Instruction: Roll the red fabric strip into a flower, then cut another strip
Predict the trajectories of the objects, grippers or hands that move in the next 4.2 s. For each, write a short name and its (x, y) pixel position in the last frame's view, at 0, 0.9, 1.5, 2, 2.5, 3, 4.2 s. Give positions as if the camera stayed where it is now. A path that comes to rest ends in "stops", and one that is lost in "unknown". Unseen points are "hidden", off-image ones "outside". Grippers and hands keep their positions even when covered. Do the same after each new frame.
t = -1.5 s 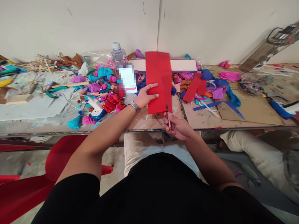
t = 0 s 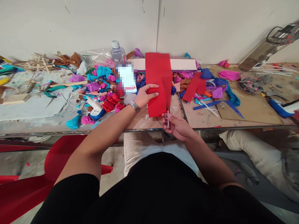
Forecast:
large red fabric sheet: (158, 84) (159, 86) (159, 86) (160, 87) (160, 88) (160, 88) (161, 90)

